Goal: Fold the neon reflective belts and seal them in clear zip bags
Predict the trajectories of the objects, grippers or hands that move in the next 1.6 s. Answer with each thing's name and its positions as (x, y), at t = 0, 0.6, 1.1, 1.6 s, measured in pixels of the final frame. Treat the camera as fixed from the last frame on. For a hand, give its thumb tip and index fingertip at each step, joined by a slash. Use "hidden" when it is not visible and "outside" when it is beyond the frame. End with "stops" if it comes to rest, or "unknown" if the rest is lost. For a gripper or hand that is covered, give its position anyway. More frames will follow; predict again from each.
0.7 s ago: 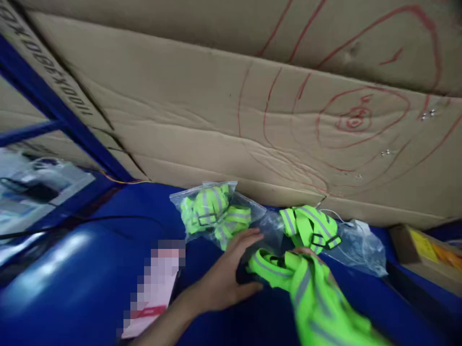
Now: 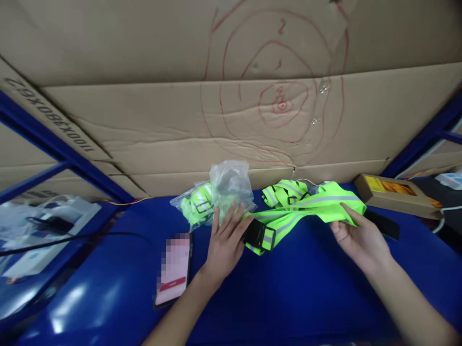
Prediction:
neon reflective belt with black buckle: (300, 213) (298, 248) (293, 250) (297, 249)
empty clear zip bag: (232, 185) (252, 202) stops
left hand: (236, 234)/(253, 217) (259, 235)/(276, 223) (273, 265)/(274, 236) (277, 263)/(277, 242)
right hand: (337, 206)/(335, 202) (289, 266)/(292, 225) (305, 259)/(281, 238) (301, 262)/(282, 240)

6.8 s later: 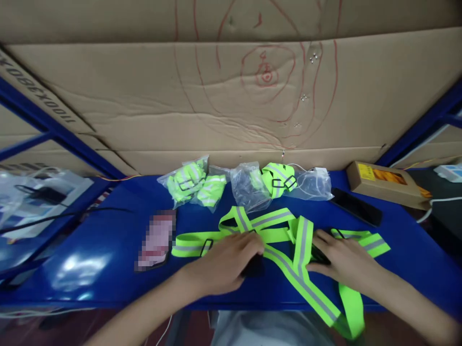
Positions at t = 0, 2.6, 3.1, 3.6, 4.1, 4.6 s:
neon reflective belt with black buckle: (289, 252) (295, 244) (295, 238) (285, 232) (282, 229) (282, 229)
left hand: (239, 271)/(262, 257) (241, 288)/(257, 265) (236, 283)/(258, 257) (262, 238)/(270, 214) (275, 240)/(265, 212) (275, 239)/(263, 214)

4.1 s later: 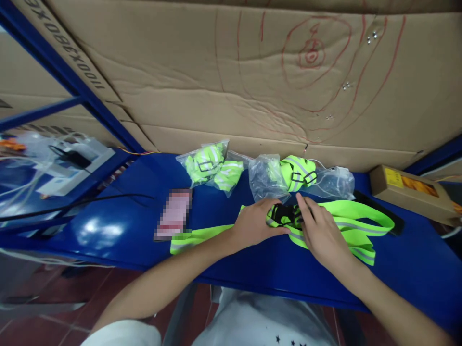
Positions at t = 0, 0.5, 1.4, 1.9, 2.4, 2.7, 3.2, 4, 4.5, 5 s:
neon reflective belt with black buckle: (300, 223) (299, 223) (295, 218) (302, 233) (293, 232) (292, 231) (295, 231) (289, 225) (280, 217) (288, 227)
left hand: (291, 233)/(282, 204) (290, 231)/(280, 205) (283, 221)/(282, 197) (289, 260)/(284, 181) (277, 221)/(271, 233) (277, 207)/(281, 223) (281, 209)/(291, 216) (271, 203)/(278, 211) unknown
right hand: (304, 221)/(297, 195) (303, 222)/(295, 196) (287, 229)/(293, 188) (305, 226)/(300, 188) (321, 232)/(289, 195) (305, 220)/(289, 224) (302, 208)/(288, 214) (322, 214)/(311, 203) (305, 214)/(304, 205) (306, 211)/(302, 194)

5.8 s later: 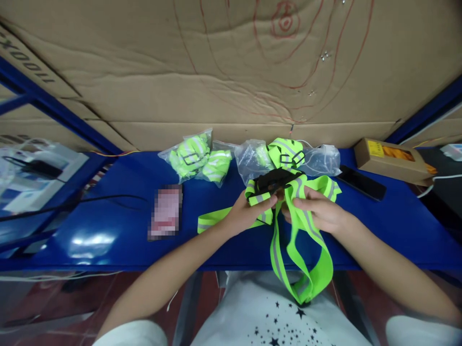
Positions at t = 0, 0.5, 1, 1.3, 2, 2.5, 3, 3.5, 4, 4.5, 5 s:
neon reflective belt with black buckle: (287, 211) (285, 216) (252, 200) (261, 201) (280, 233) (275, 232) (284, 226) (276, 220) (277, 221) (289, 226) (288, 225)
left hand: (282, 198)/(279, 195) (284, 204)/(277, 200) (236, 159)/(243, 163) (253, 172)/(247, 166) (291, 228)/(288, 221) (298, 228)/(296, 230) (283, 231)/(314, 229) (298, 231)/(297, 234) (291, 233)/(295, 237) (300, 248)/(308, 245) (297, 249)/(293, 260)
right hand: (293, 203)/(283, 198) (273, 212)/(275, 224) (275, 237)/(257, 212) (272, 213)/(259, 212) (276, 216)/(266, 201) (276, 207)/(275, 204) (284, 189)/(292, 202) (288, 183)/(286, 181) (287, 196)/(273, 188) (282, 209)/(282, 181) (285, 195)/(278, 193)

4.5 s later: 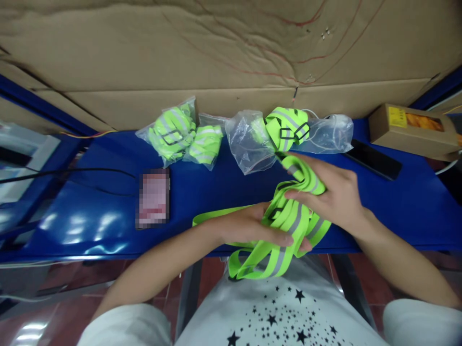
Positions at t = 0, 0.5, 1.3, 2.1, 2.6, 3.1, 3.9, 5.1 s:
neon reflective belt with black buckle: (289, 216) (287, 215) (280, 207) (294, 198) (342, 170) (348, 153) (264, 177) (263, 196)
left hand: (301, 243)/(310, 236) (297, 242)/(292, 251) (293, 219)/(293, 213) (296, 234)/(299, 232) (290, 233)/(300, 208) (266, 224)/(274, 200) (242, 209)/(254, 133) (257, 168)/(262, 178)
right hand: (281, 197)/(281, 162) (285, 180)/(277, 177) (272, 210)/(265, 175) (303, 151)/(289, 159) (371, 113)/(332, 113) (419, 93)/(370, 94) (262, 143)/(263, 116) (256, 145)/(253, 110)

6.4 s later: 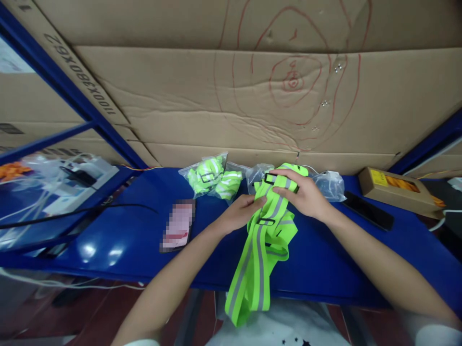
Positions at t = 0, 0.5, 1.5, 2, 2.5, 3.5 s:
neon reflective belt with black buckle: (269, 229) (269, 228) (271, 235) (273, 228) (275, 208) (274, 245)
left hand: (270, 198)/(262, 212) (280, 214)/(282, 213) (287, 227)/(293, 226) (278, 226)/(292, 222) (283, 225)/(287, 214) (295, 258)/(302, 247)
right hand: (273, 188)/(269, 173) (275, 184)/(272, 174) (270, 194)/(259, 195) (264, 200)/(266, 187) (278, 181)/(280, 172) (271, 234)/(265, 205)

